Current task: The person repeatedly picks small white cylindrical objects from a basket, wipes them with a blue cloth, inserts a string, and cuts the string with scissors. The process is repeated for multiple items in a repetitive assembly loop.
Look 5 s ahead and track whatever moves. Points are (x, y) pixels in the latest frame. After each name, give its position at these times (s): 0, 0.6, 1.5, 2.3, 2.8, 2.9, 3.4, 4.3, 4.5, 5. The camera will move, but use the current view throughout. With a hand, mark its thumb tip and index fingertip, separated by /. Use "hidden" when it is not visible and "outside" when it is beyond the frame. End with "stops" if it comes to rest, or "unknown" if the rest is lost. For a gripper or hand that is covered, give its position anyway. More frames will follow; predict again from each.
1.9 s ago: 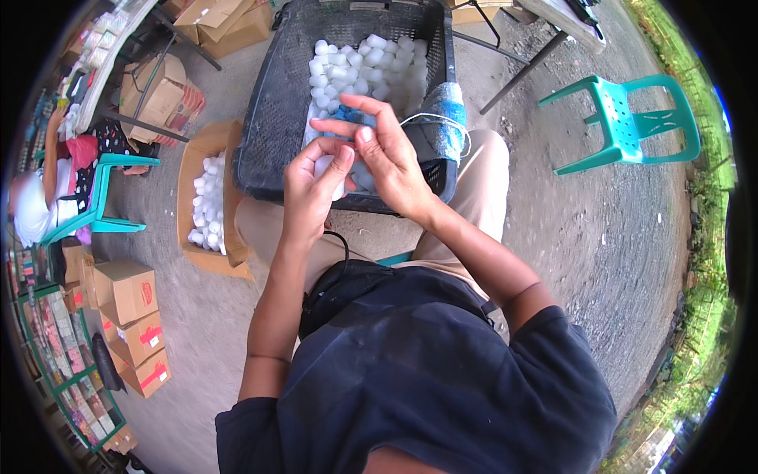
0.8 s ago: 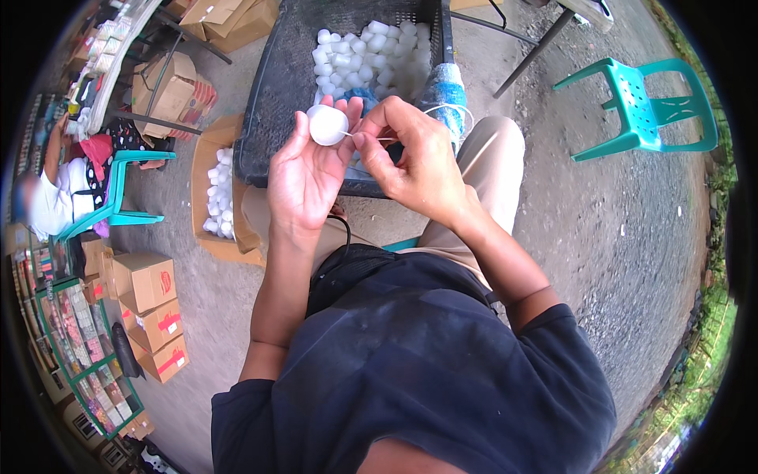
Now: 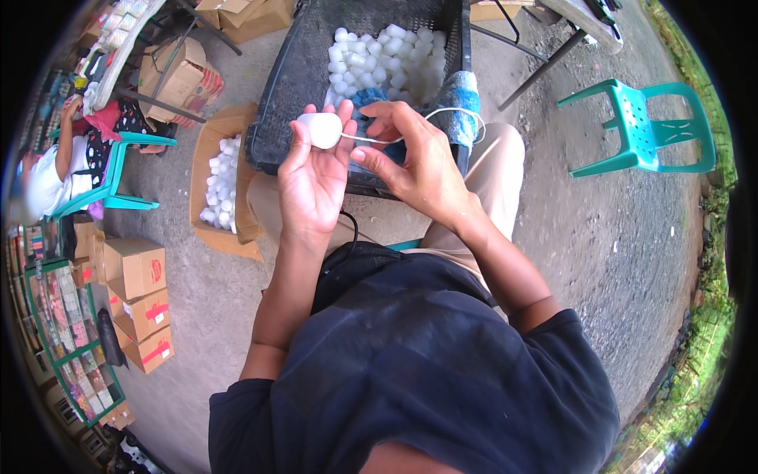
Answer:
small white cylindrical candle: (320, 129) (321, 132) (322, 151) (326, 156) (331, 156) (333, 156) (328, 151) (346, 163) stops
white wick string: (391, 141) (452, 121) (364, 168) (363, 177) (357, 176) (357, 176) (357, 170) (367, 178) (370, 175) (351, 133)
left hand: (289, 124)/(315, 105) (309, 132)/(313, 111) (315, 135)/(316, 123) (324, 129)/(325, 127) (325, 129)/(317, 127) (326, 129)/(316, 128) (334, 125)/(328, 123) (346, 131)/(344, 129) (341, 132)/(341, 130) (316, 125)/(326, 119)
right hand: (366, 148)/(374, 125) (360, 149)/(370, 139) (346, 109)/(351, 102) (346, 127)/(340, 121) (343, 125)/(344, 120) (342, 127)/(343, 121) (345, 125)/(348, 122) (350, 129)/(353, 124) (347, 135)/(350, 129) (353, 144)/(359, 129)

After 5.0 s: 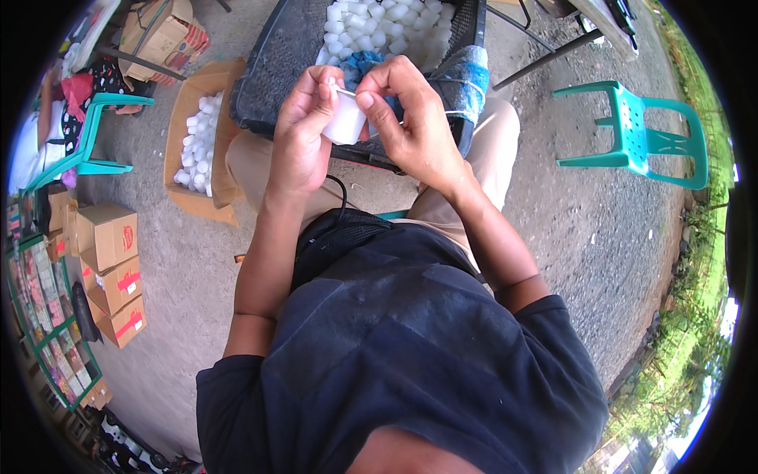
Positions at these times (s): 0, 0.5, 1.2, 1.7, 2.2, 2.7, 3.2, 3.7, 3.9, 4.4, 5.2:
small white cylindrical candle: (345, 118) (247, 29) (274, 86) (299, 83) (335, 78) (324, 80) (228, 68) (188, 112) hidden hidden hidden
blue-handled scissors: hidden hidden (354, 76) (351, 21) (428, 3) (420, 13) (318, 114) (352, 51) (357, 57) (369, 70) (387, 91)
blue and white cloth: (462, 81) (462, 81) (462, 81) (462, 81) (462, 81) (462, 81) (462, 81) (462, 81) (462, 81) (397, 94) (454, 27)
white wick string: (348, 94) (303, 55) (360, 127) (388, 126) (381, 126) (371, 115) (373, 82) (461, 88) (461, 88) (466, 50) outside
left hand: (320, 78)/(331, 72) (233, 35)/(270, 12) (268, 89)/(293, 74) (302, 88)/(306, 73) (341, 87)/(337, 67) (324, 90)/(328, 68) (217, 73)/(228, 51) (183, 110)/(190, 105) (206, 142)/(201, 144) (287, 33)/(285, 16) (332, 105)/(326, 101)
right hand: (359, 103)/(367, 88) (325, 57)/(327, 58) (357, 73)/(363, 65) (363, 31)/(361, 18) (406, 37)/outside (386, 54)/outside (310, 129)/(310, 131) (351, 65)/(362, 54) (376, 97)/(374, 83) (396, 56)/(409, 52) (456, 7)/(456, 10)

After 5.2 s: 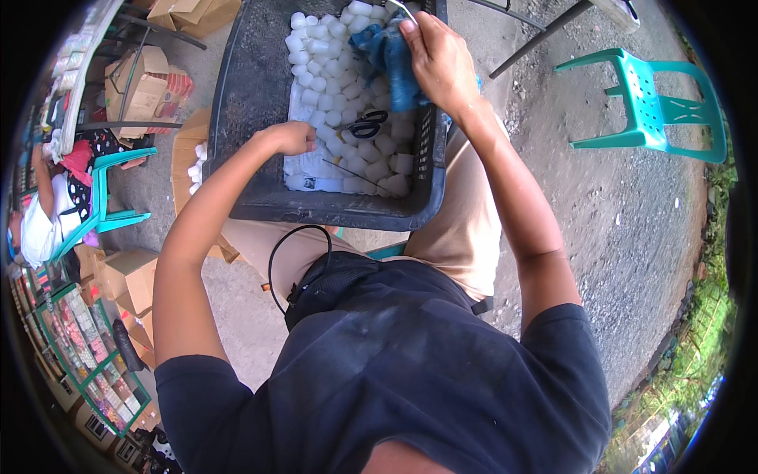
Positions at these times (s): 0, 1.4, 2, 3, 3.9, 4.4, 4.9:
small white cylindrical candle: hidden (295, 89) (290, 89) (288, 115) (298, 171) (287, 193) (271, 193)
blue and white cloth: (393, 62) (415, 92) (387, 92) (380, 107) (390, 103) stops
white wick string: (403, 9) (390, 172) (390, 172) (390, 172) (321, 168) (305, 177) (286, 228)
left hand: (313, 148)/(308, 142) (283, 80)/(297, 92) (303, 82)/(298, 79) (276, 86)/(288, 105) (270, 131)/(297, 120) (252, 155)/(281, 143) (227, 164)/(255, 157)
right hand: (399, 23)/(405, 23) (336, 65)/(345, 57) (329, 47)/(333, 34) (322, 85)/(324, 60) (380, 162)/(377, 158) (354, 169)/(355, 160) (323, 224)/(324, 215)

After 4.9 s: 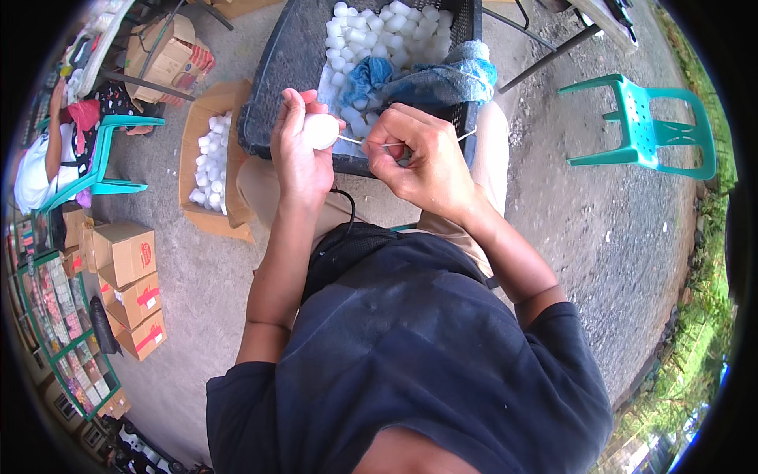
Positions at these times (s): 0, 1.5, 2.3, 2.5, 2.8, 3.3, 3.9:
small white cylindrical candle: (320, 130) (333, 121) (356, 121) (361, 137) (335, 127) stops
white wick string: (353, 141) (463, 135) (467, 135) (392, 162) (382, 148) (370, 153) (372, 149)
left hand: (286, 92)/(311, 95) (320, 121)/(324, 95) (348, 119)/(351, 95) (357, 125)/(364, 112) (326, 115)/(330, 85) (340, 92)/(350, 95) (353, 107)/(350, 106)
right hand: (378, 154)/(382, 145) (370, 130)/(372, 120) (376, 138)/(382, 122) (384, 111)/(368, 102) (369, 65)/(377, 56) (371, 109)/(370, 104) (370, 102)/(367, 92)

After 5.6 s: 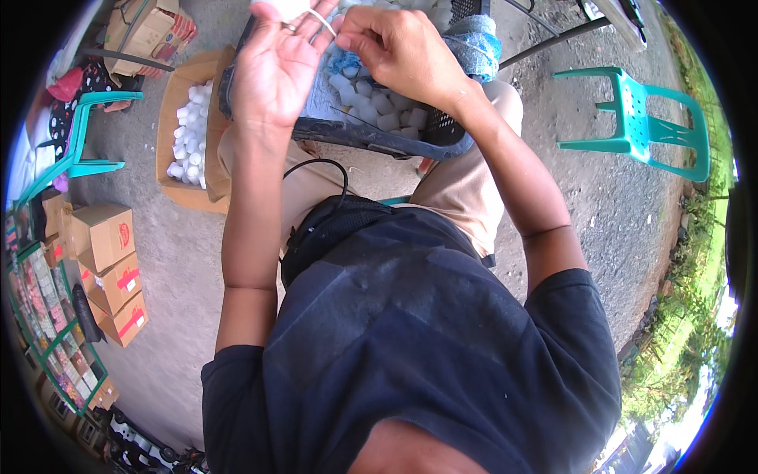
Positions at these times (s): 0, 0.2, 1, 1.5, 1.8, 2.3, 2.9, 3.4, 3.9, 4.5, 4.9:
small white cylindrical candle: (285, 7) (276, 59) (313, 82) (349, 94) (349, 87) (242, 37) (236, 66) hidden hidden hidden hidden
small white cylindrical candle: hidden hidden hidden hidden hidden hidden hidden hidden (310, 69) (288, 54) (288, 51)
blue-handled scissors: hidden (381, 78) outside (435, 20) (506, 18) (387, 111) (322, 113) hidden hidden hidden (342, 81)
blue and white cloth: (469, 50) (469, 50) (469, 50) (469, 50) (469, 50) (469, 50) (469, 50) (469, 50) (469, 50) (435, 60) (394, 39)
white wick string: (324, 24) (386, 107) (396, 118) (369, 129) (389, 116) (390, 69) (384, 67) (445, 35) stops
left hand: outside (246, 62)/(282, 38) (305, 82)/(323, 73) (342, 89)/(358, 80) (344, 92)/(357, 80) (229, 41)/(251, 21) (217, 75)/(228, 64) (189, 143)/(181, 143) (280, 35)/(278, 25) (268, 37)/(290, 41) (265, 36)/(291, 44)
right hand: (340, 40)/(354, 38) (357, 63)/(354, 70) (371, 19)/outside (395, 74)/outside (428, 66)/outside (379, 126)/(359, 94) (303, 109)/(310, 114) (368, 44)/(365, 36) (306, 64)/(312, 68) (364, 79)/(359, 40) (348, 20)/(351, 5)

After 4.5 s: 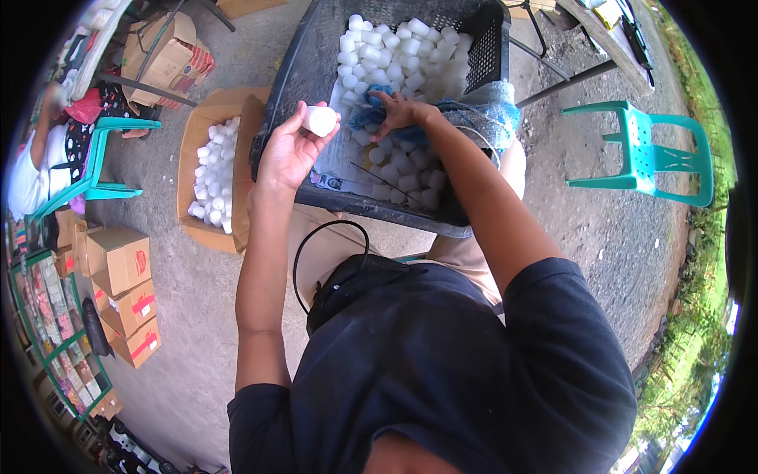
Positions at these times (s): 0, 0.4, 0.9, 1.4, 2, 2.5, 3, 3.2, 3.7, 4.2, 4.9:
small white cylindrical candle: (319, 120) (319, 116) (361, 116) (357, 116) (357, 129) (362, 139) (357, 107) (384, 118) (374, 112) (303, 115) (342, 160)
blue and white cloth: (456, 118) (422, 110) (469, 136) (481, 144) (455, 153) (458, 146) (469, 158) (469, 152) (465, 153) (425, 134) (425, 134)
white wick string: (474, 124) (474, 124) (474, 124) (474, 124) (474, 124) (474, 124) (474, 124) (474, 124) (474, 124) (474, 124) (406, 216)
left hand: (299, 101)/(320, 105) (296, 99)/(321, 108) (350, 95)/(364, 89) (343, 89)/(359, 92) (355, 102)/(368, 118) (349, 94)/(369, 126) (334, 84)/(372, 80) (360, 101)/(369, 79) (329, 86)/(393, 78) (286, 103)/(297, 99) (361, 167)/(336, 138)
right hand: (387, 136)/(383, 95) (377, 87)/(378, 66) (386, 94)/(392, 88) (375, 94)/(382, 92) (401, 133)/(395, 107) (403, 90)/(397, 80) (371, 147)/(382, 102) (392, 120)/(401, 106) (377, 137)/(378, 112) (410, 112)/(417, 86) (422, 213)/(426, 211)

